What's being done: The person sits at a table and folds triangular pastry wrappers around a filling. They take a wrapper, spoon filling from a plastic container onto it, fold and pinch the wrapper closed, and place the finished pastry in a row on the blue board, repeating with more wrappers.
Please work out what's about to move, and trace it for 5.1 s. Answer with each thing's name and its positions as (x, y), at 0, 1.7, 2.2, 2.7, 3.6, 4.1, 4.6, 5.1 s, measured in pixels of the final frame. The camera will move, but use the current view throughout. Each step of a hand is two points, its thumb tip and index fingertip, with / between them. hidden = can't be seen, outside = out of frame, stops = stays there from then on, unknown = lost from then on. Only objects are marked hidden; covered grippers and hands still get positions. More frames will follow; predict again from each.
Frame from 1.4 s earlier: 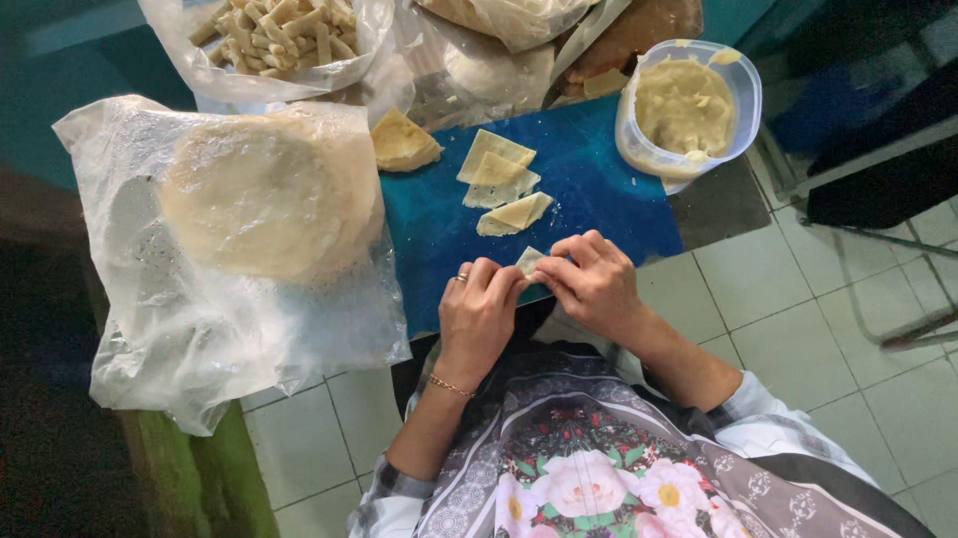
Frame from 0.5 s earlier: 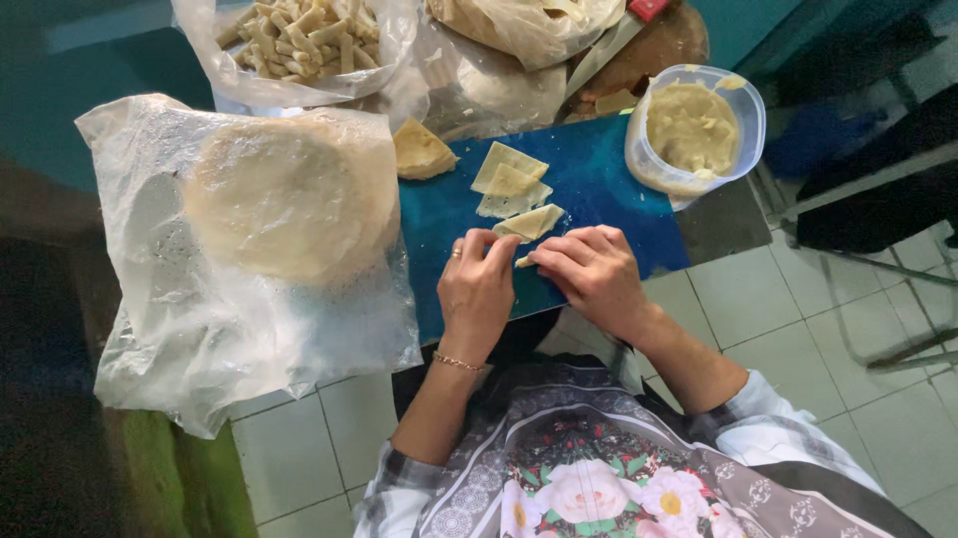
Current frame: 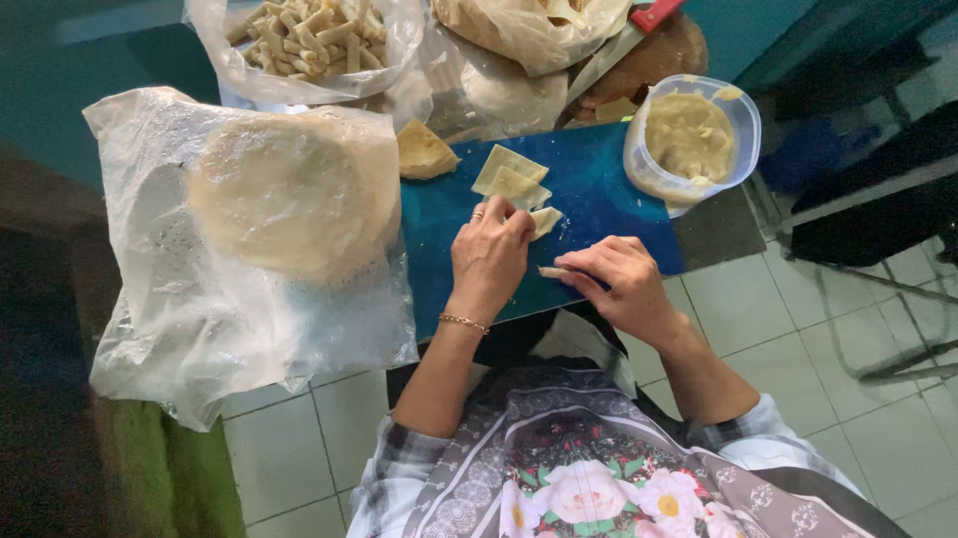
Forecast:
pale triangular pastry wrapper: (542, 223) (525, 220) stops
small plastic spoon: hidden hidden hidden outside (528, 211) (543, 172) hidden hidden
left hand: (528, 229)/(525, 231) (527, 266)/(520, 249) (520, 264)/(513, 246) (514, 261)/(507, 248) (502, 250)/(513, 221) (490, 249)/(490, 230) (496, 236)/(483, 234) (497, 232)/(481, 231)

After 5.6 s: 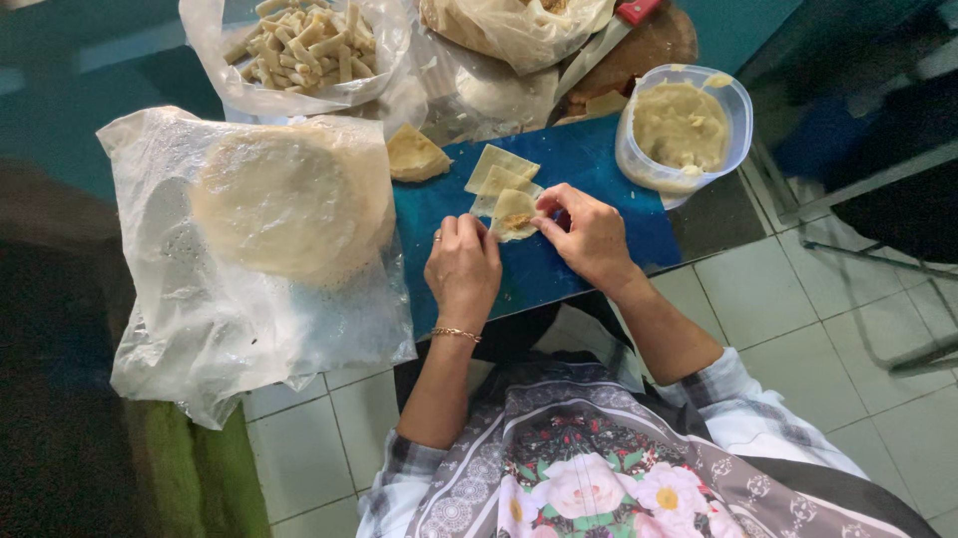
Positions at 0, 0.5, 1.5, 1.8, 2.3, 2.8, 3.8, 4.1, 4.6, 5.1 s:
pale triangular pastry wrapper: (513, 217) (512, 217) (519, 248) (517, 249) (514, 245) (514, 245) (515, 242) (516, 244) (514, 240) (520, 255)
left hand: (492, 230)/(479, 231) (495, 228)/(482, 228) (525, 279)/(519, 270) (506, 288)/(516, 273) (508, 266)/(512, 261) (512, 269)/(510, 262) (520, 261)/(518, 257) (515, 261)/(513, 254) (513, 261)/(510, 252) (525, 279)/(523, 271)
right hand: (534, 218)/(545, 203) (532, 213)/(538, 201) (538, 277)/(537, 258) (530, 289)/(528, 260) (523, 261)/(530, 254) (532, 277)/(519, 262) (533, 259)/(535, 252) (530, 258)/(530, 250) (534, 261)/(524, 250) (537, 270)/(536, 261)

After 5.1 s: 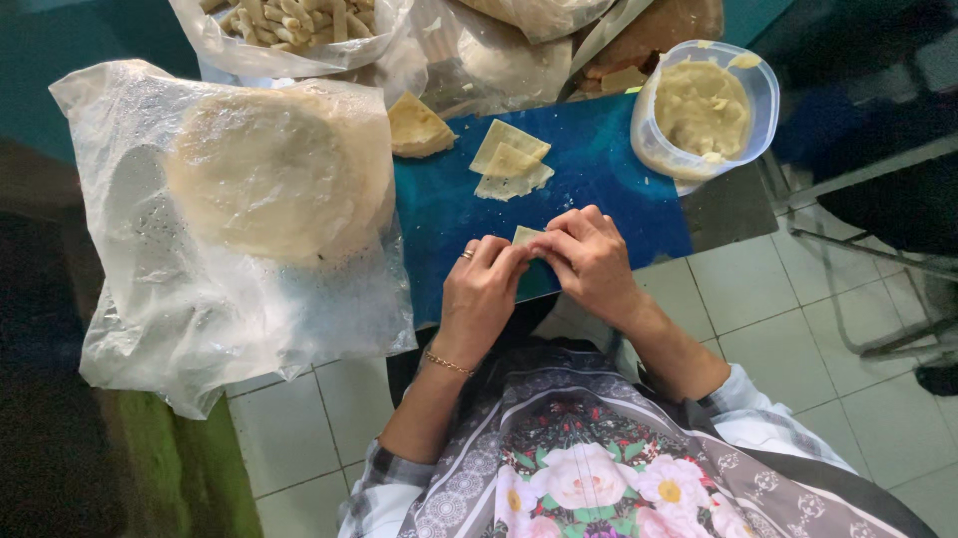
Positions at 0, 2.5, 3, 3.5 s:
left hand: (526, 263)/(525, 254) (513, 243)/(509, 235) (516, 239)/(514, 232) (502, 220)/(501, 209)

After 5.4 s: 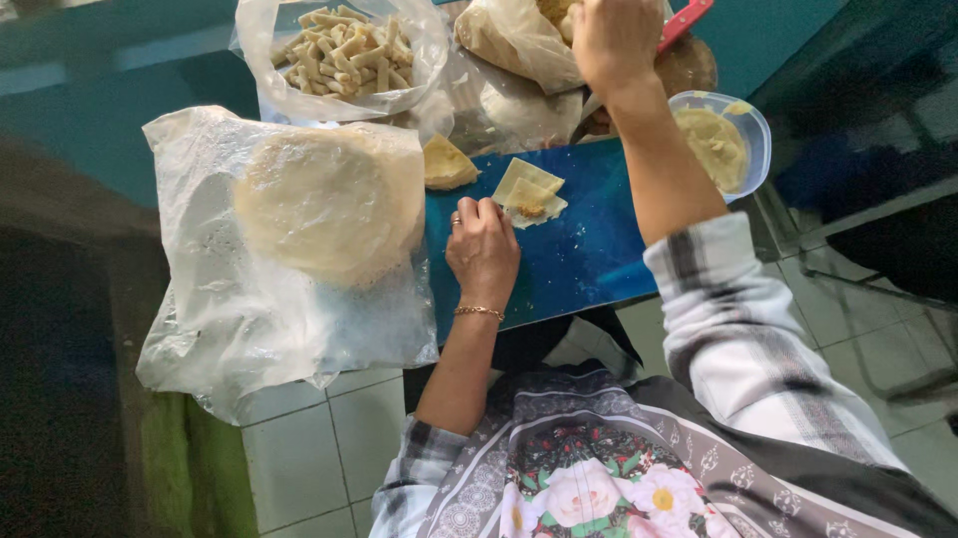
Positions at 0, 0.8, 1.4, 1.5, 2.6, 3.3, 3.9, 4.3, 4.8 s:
pale triangular pastry wrapper: (533, 206) (530, 205) (541, 246) (544, 252) (539, 252) (531, 246) stops
pale triangular pastry wrapper: (525, 182) (525, 182) (535, 222) stops
left hand: (506, 213)/(494, 215) (506, 209)/(501, 208) (518, 256)/(514, 255) (521, 263)/(516, 261) (528, 277)/(529, 269) (529, 260)/(528, 256) (526, 256)/(523, 253) (518, 246)/(515, 244) (521, 245)/(520, 243)
right hand: (577, 7)/(589, 1) (549, 197)/(552, 189) (561, 244)/(562, 233) (561, 253)/(564, 234) (551, 268)/(548, 252) (537, 256)/(542, 245) (533, 255)/(535, 247) (538, 256)/(543, 247) (542, 247)/(537, 236)

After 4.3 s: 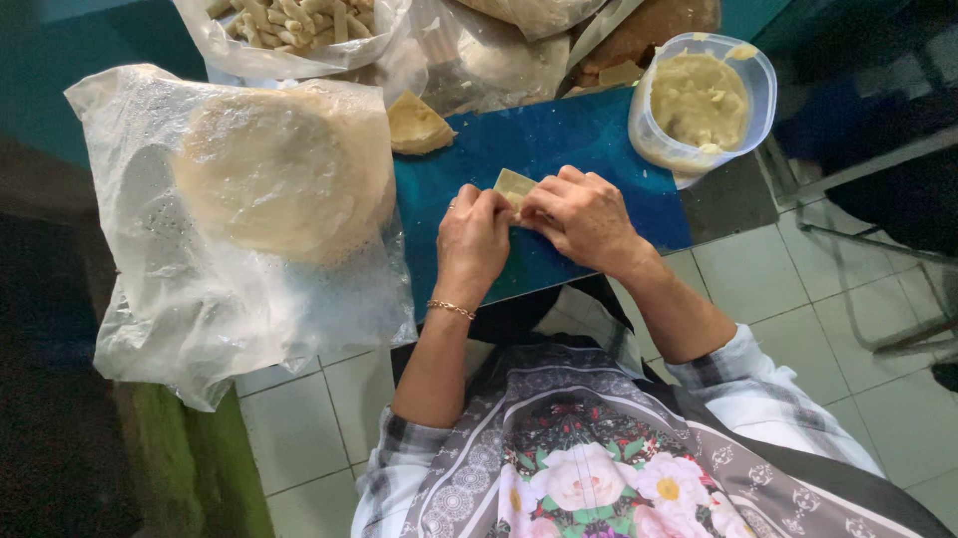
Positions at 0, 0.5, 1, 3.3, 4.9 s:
left hand: (505, 210)/(501, 207) (508, 209)/(506, 207) (512, 211)/(511, 206) (510, 255)/(503, 242) (514, 253)/(505, 241)

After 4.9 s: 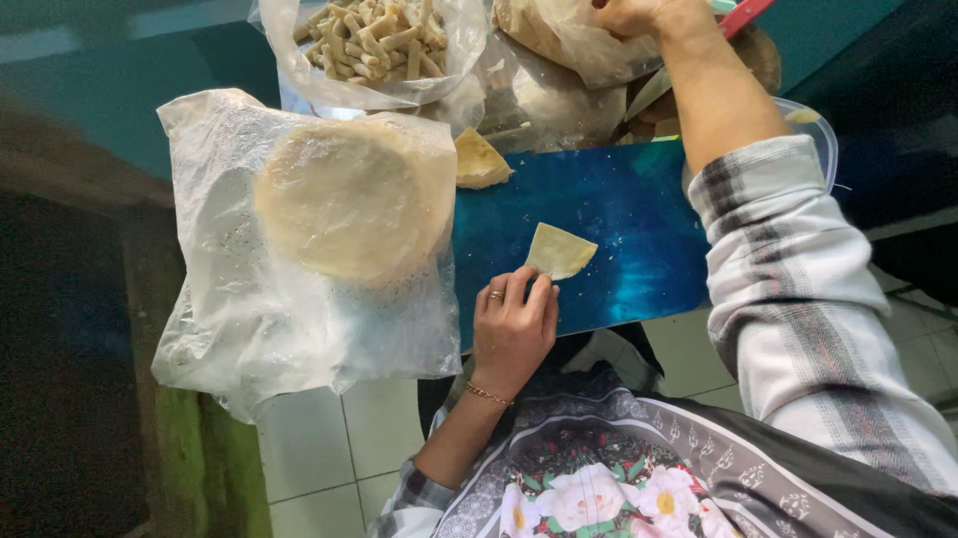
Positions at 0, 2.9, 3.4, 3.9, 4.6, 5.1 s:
small plastic spoon: hidden hidden hidden (595, 172) (564, 243) (600, 167)
left hand: (553, 289)/(546, 277) (555, 291)/(547, 281) (536, 282)/(530, 275) (525, 281)/(519, 270) (537, 276)/(544, 253) (537, 274)/(539, 246)

